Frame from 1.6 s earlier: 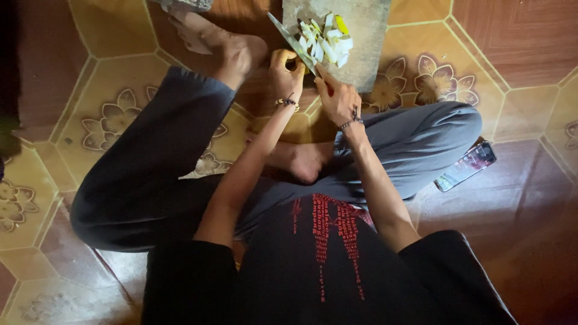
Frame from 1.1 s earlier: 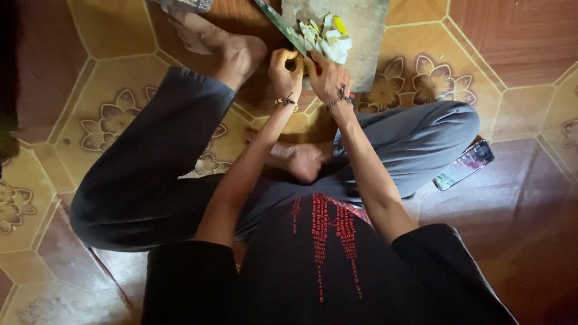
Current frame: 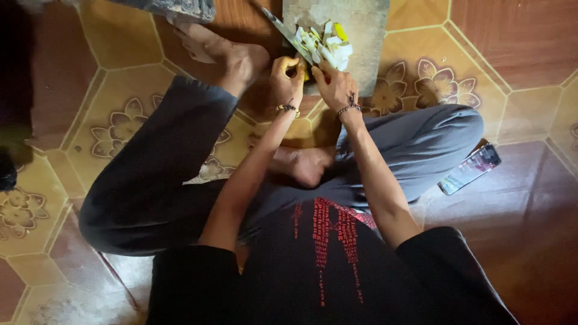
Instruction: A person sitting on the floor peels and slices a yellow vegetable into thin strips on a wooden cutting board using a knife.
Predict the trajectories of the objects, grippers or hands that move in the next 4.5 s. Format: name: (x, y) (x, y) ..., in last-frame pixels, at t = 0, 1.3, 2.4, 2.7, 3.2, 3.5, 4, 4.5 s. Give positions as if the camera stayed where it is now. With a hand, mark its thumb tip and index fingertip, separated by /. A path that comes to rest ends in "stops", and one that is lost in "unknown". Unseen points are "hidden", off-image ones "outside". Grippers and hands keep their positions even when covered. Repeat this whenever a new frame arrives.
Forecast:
red-handled kitchen knife: (302, 51) (294, 51) (301, 61) (295, 53) (297, 51) (309, 71) (298, 56) (290, 44)
right hand: (316, 71)/(319, 66) (308, 67)/(311, 56) (314, 81)/(318, 72) (308, 72)/(313, 70) (313, 70)/(317, 67) (322, 89)/(326, 88) (311, 75)/(317, 70) (302, 59)/(306, 55)

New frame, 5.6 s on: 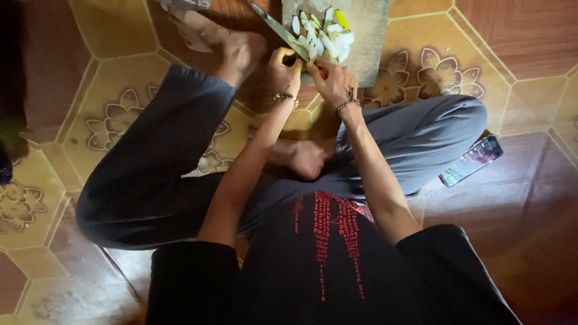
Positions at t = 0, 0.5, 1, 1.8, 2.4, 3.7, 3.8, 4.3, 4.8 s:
red-handled kitchen knife: (297, 48) (292, 33) (307, 62) (294, 45) (299, 48) (355, 55) (364, 55) (355, 56) (354, 57)
heap of white and yellow vegetable slices: (325, 35) (325, 35) (325, 35) (325, 35) (325, 35) (335, 32) (335, 34) (335, 37) (339, 24)
left hand: (298, 61)/(294, 56) (301, 56)/(296, 53) (297, 62)/(292, 56) (298, 59)/(293, 55) (301, 61)/(295, 52) (324, 26)/(329, 16) (322, 36)/(331, 11) (319, 39)/(347, 16) (331, 33)/(339, 16)
right hand: (310, 65)/(316, 63) (305, 49)/(308, 47) (320, 82)/(325, 76) (307, 62)/(312, 59) (309, 68)/(314, 60) (363, 77)/(356, 76) (365, 78)/(360, 74) (357, 79)/(351, 79) (355, 78)/(350, 77)

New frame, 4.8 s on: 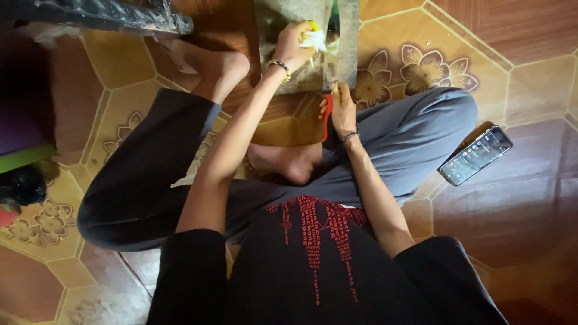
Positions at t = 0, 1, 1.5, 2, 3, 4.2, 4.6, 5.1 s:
red-handled kitchen knife: (331, 68) (330, 58) (327, 58) (332, 62) (310, 66) (366, 23) outside outside
right hand: (334, 87)/(330, 87) (332, 82)/(328, 80) (331, 82)/(328, 80) (335, 83)/(332, 81) (314, 91)/(313, 88) (374, 59)/(373, 32) (373, 2)/outside outside

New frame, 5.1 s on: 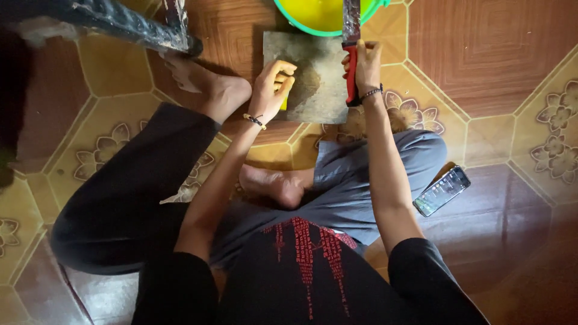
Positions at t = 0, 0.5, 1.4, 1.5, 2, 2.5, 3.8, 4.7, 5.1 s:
red-handled kitchen knife: (351, 29) (350, 89) (307, 118) (309, 115) (321, 114) (309, 119) (295, 85) (301, 108) (294, 85)
left hand: (290, 81)/(293, 71) (288, 83)/(290, 74) (287, 107)/(285, 97) (287, 108)/(285, 98) (292, 106)/(290, 93) (292, 102)/(289, 89) (294, 100)/(292, 96) stops
right hand: (362, 40)/(363, 45) (357, 113)/(360, 111) (315, 144)/(317, 124) (317, 143)/(319, 124) (325, 140)/(329, 121) (316, 147)/(319, 126) (313, 120)/(306, 97) (313, 138)/(312, 115) (307, 115)/(305, 93)

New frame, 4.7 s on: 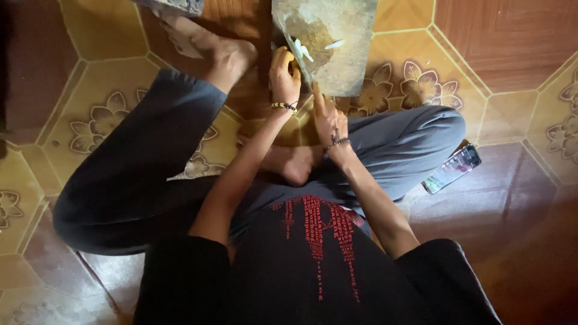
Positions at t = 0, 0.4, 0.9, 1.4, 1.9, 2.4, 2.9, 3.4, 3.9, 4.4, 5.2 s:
red-handled kitchen knife: (305, 72) (298, 46) (309, 78) (297, 54) (297, 54) (307, 60) (308, 79) (304, 80) (297, 59) (301, 53) (303, 60)
right hand: (316, 106)/(316, 81) (311, 81)/(309, 55) (317, 108)/(319, 86) (307, 92)/(310, 68) (309, 89)/(311, 65) (311, 98)/(316, 78) (318, 109)/(319, 87) (316, 112)/(317, 90) (306, 97)/(310, 70) (312, 94)/(315, 70) (313, 95)/(316, 70)

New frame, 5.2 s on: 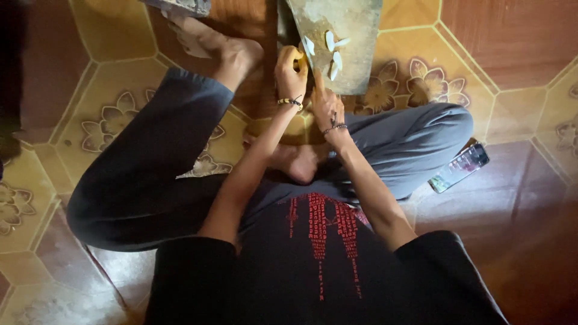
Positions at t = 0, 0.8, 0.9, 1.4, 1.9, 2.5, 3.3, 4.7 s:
red-handled kitchen knife: (307, 56) (305, 47) (308, 52) (312, 69) (307, 57) (307, 65) (315, 80) (325, 71)
yellow vegetable piece: (299, 63) (299, 64) (300, 64) (298, 62) (299, 64) (298, 64) (300, 61) (310, 51)
left hand: (302, 62)/(300, 57) (303, 61)/(302, 57) (304, 62)/(302, 58) (302, 65)/(300, 58) (301, 64)/(299, 58) (300, 66)/(299, 60) (301, 64)/(298, 60) (313, 50)/(306, 50)
right hand: (317, 91)/(320, 66) (315, 85)/(318, 61) (315, 83)/(318, 60) (319, 101)/(322, 78) (315, 87)/(316, 65) (316, 98)/(319, 74) (320, 107)/(323, 85) (330, 107)/(335, 88)

